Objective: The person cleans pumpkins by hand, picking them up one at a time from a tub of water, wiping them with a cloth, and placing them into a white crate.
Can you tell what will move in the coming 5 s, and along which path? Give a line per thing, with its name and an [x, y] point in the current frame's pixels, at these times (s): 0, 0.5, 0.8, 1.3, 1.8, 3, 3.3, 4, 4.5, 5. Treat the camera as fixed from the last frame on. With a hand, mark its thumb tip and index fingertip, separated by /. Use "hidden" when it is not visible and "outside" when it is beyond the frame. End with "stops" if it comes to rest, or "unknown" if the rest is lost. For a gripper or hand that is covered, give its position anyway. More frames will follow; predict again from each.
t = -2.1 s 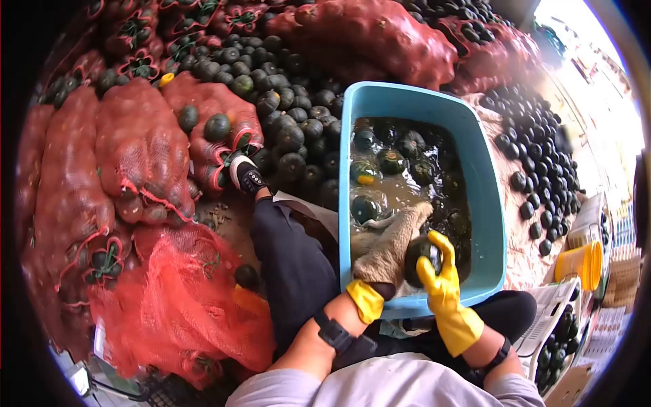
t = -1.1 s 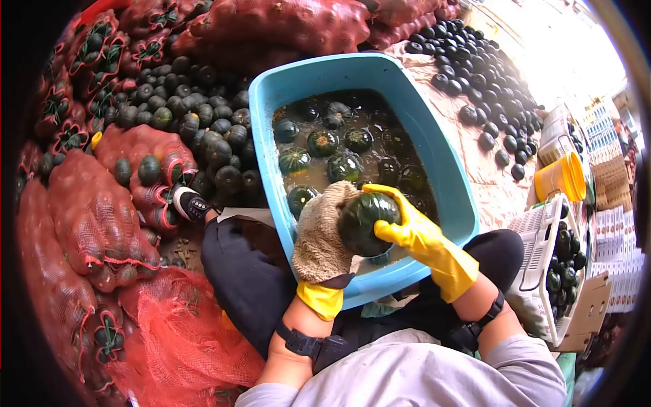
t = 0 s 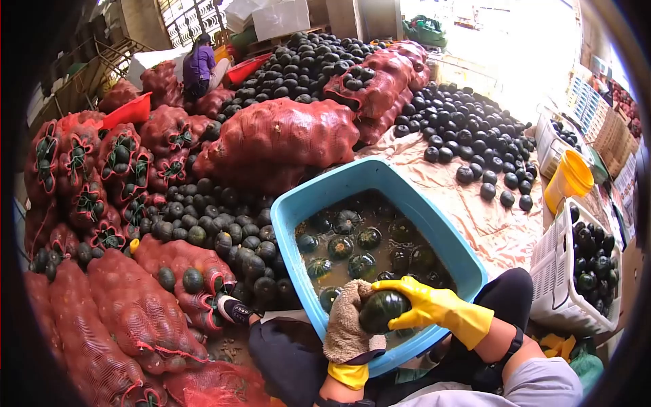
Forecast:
beige cleaning cloth: [346, 326] [359, 330] [355, 333] [343, 324] [352, 321] [346, 317] [359, 326] [350, 325] stops
dark green pumpkin: [384, 311] [372, 292] [379, 306] hidden hidden hidden hidden hidden hidden hidden
left hand: [364, 289]/[371, 289] [374, 292]/[362, 285] [372, 297]/[368, 300] [342, 292]/[341, 279] [354, 292]/[352, 286] [356, 295]/[347, 282] [366, 299]/[359, 285] [382, 309]/[372, 289] [375, 312]/[361, 290] [373, 306]/[363, 288]
right hand: [390, 322]/[377, 282] [373, 312]/[374, 278] [374, 326]/[375, 287] [417, 234]/[412, 219] [403, 275]/[409, 255] [388, 307]/[384, 288] [391, 295]/[392, 278] [389, 296]/[386, 279] [384, 296]/[381, 286] [374, 311]/[381, 277]

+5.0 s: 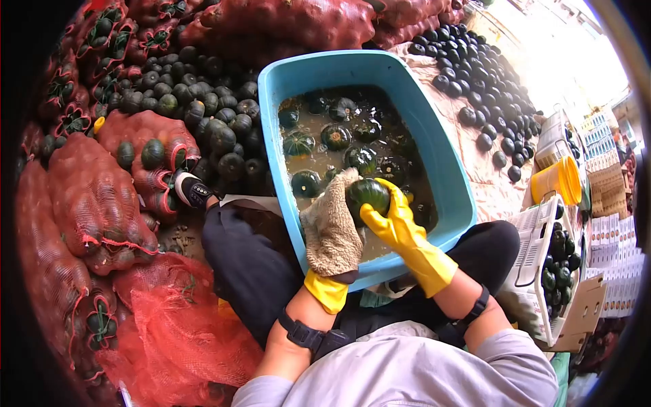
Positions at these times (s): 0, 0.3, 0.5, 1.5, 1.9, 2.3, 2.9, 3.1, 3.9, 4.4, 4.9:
beige cleaning cloth: [332, 230] [335, 222] [340, 224] [323, 215] [321, 217] [322, 217] [347, 217] [344, 218] [355, 225] [342, 225] [339, 221]
green pumpkin with yellow patch: [367, 201] [365, 190] [378, 189] hidden hidden hidden hidden hidden hidden hidden hidden
dark green pumpkin: hidden hidden hidden hidden hidden hidden [376, 192] [369, 217] [376, 191] [369, 202] [376, 205]
left hand: [364, 206]/[360, 179] [367, 198]/[364, 177] [377, 202]/[377, 181] [316, 177]/[327, 176] [319, 176]/[330, 177] [320, 177]/[331, 178] [382, 200]/[374, 171] [386, 202]/[380, 183] [367, 180]/[373, 172] [355, 173]/[367, 171] [353, 178]/[354, 184]
right hand: [360, 213]/[375, 175] [373, 183]/[384, 165] [370, 197]/[391, 168] [382, 174]/[389, 152] [374, 187]/[378, 171] [371, 217]/[370, 196] [368, 190]/[380, 173] [365, 209]/[379, 186] [380, 191]/[388, 160] [363, 220]/[369, 179] [378, 214]/[383, 183]

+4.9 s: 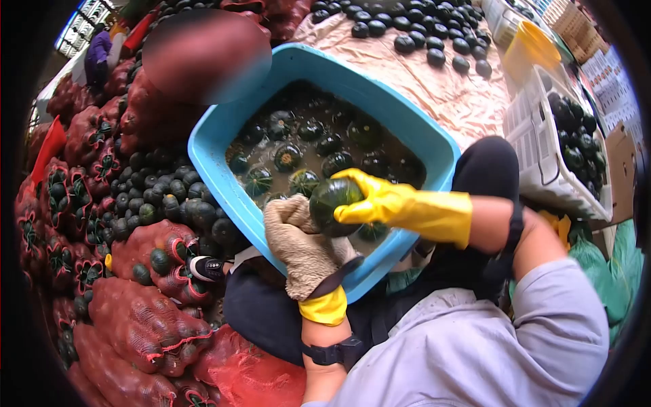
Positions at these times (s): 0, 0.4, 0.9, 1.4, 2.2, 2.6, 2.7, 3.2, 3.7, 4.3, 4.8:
beige cleaning cloth: [305, 247] [295, 247] [300, 240] [314, 230] [323, 246] [317, 248] [317, 245] [305, 249] [308, 245] [304, 240] [310, 231]
dark green pumpkin: hidden hidden hidden [342, 228] [327, 197] [319, 206] [325, 209] [324, 217] [339, 227] hidden hidden
left hand: [294, 202]/[299, 206] [274, 211]/[281, 206] [287, 204]/[291, 197] [336, 182]/[335, 165] [325, 197]/[319, 184] [322, 198]/[310, 183] [320, 198]/[305, 184] [318, 204]/[308, 192] [303, 200]/[316, 197] [304, 203]/[299, 196] [301, 190]/[302, 179]
right hand: [340, 217]/[334, 180] [363, 219]/[354, 204] [352, 233]/[346, 219] [333, 221]/[331, 190] [321, 198]/[314, 169] [323, 212]/[323, 183] [331, 222]/[316, 182] [326, 232]/[311, 186] [328, 225]/[326, 207] [377, 225]/[368, 202] [324, 210]/[316, 187]

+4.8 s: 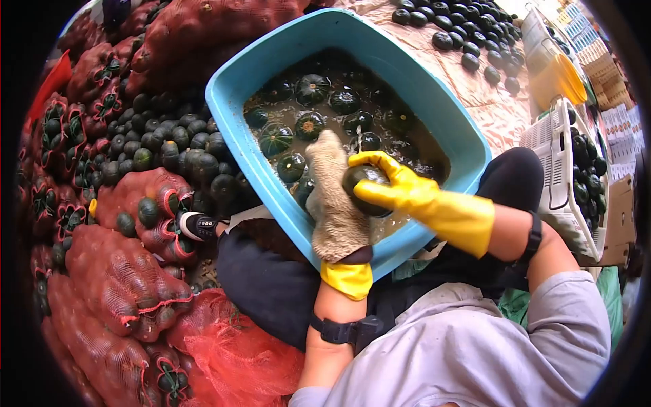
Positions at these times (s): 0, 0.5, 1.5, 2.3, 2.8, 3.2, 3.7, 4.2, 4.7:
beige cleaning cloth: [336, 201] [362, 203] [354, 216] [343, 237] [341, 226] [320, 221] [321, 221] [321, 217] [324, 214]
dark green pumpkin: [368, 189] [383, 147] [373, 171] [350, 183] [357, 182] hidden hidden hidden hidden
dark green pumpkin: hidden hidden hidden hidden hidden hidden [364, 175] [360, 165] [356, 154]
left hand: [337, 155]/[337, 144] [405, 168]/[382, 137] [353, 160]/[367, 150] [341, 174]/[345, 162] [355, 173]/[346, 168] [331, 181]/[315, 173] [305, 175]/[312, 169] [318, 179]/[304, 164] [319, 173]/[311, 163]
right hand: [361, 181]/[350, 156] [368, 149]/[381, 118] [374, 161]/[370, 137] [357, 180]/[353, 156] [355, 198]/[365, 149] [362, 201]/[351, 166] [367, 188]/[360, 166] [345, 135]/[342, 119] [359, 150]/[341, 146]

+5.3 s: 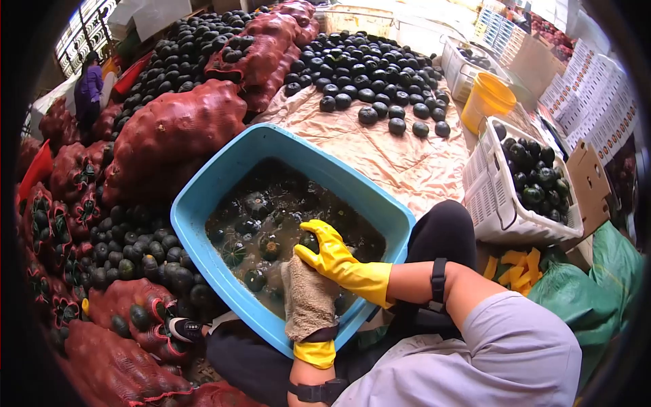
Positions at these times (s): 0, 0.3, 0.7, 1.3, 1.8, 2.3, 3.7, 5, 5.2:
beige cleaning cloth: [309, 298] [300, 304] [296, 305] [275, 310] [286, 310] [270, 311] [298, 299] [283, 314] [275, 314]
dark green pumpkin: [310, 245] [299, 273] [302, 272] [301, 288] [293, 277] hidden hidden hidden hidden
dark green pumpkin: hidden hidden hidden hidden hidden hidden [317, 261] [295, 282] [294, 283]
left hand: [330, 262]/[320, 251] [304, 267]/[302, 253] [299, 267]/[288, 252] [296, 279]/[282, 263] [284, 276]/[283, 267] [284, 290]/[253, 269] [321, 276]/[295, 254] [282, 273]/[280, 264] [275, 274]/[278, 266]
right hand: [295, 262]/[295, 237] [294, 274]/[286, 257] [304, 277]/[288, 244] [301, 297]/[284, 269] [291, 283]/[290, 255] [340, 176]/[331, 167] [306, 267]/[305, 243] [292, 279]/[290, 258] [299, 303]/[290, 258]

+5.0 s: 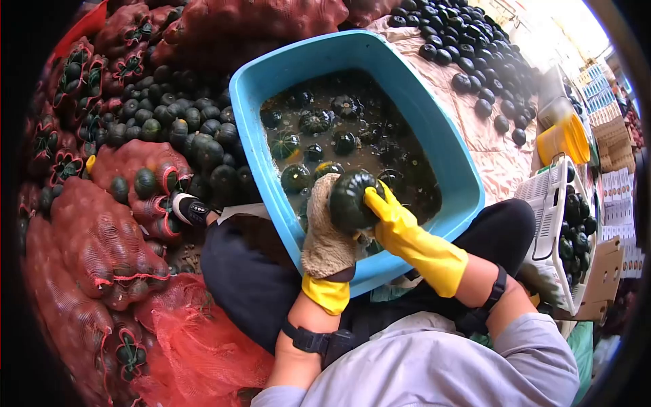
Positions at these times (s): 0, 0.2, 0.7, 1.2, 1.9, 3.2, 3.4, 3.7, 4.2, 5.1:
beige cleaning cloth: [327, 232] [322, 228] [332, 230] [311, 227] [316, 222] [323, 232] [312, 227] [312, 225] [323, 228] [317, 222]
dark green pumpkin: [357, 201] [357, 202] [357, 197] [500, 77] hidden hidden hidden hidden hidden hidden
dark green pumpkin: hidden hidden hidden [384, 188] [369, 184] [352, 203] [350, 207] [356, 215] [366, 225] hidden
left hand: [348, 185]/[349, 175] [346, 184]/[352, 176] [348, 191]/[351, 186] [310, 193]/[319, 184] [325, 182]/[318, 167] [361, 207]/[341, 178] [355, 197]/[344, 178] [355, 196]/[348, 180] [351, 199]/[346, 185] [313, 174]/[323, 185]
right hand: [359, 198]/[359, 173] [349, 227]/[363, 173] [351, 202]/[362, 169] [489, 94]/[470, 85] [381, 177]/[361, 170] [363, 217]/[356, 170] [361, 209]/[358, 180] [360, 227]/[355, 177] [368, 212]/[360, 198] [379, 184]/[377, 170]

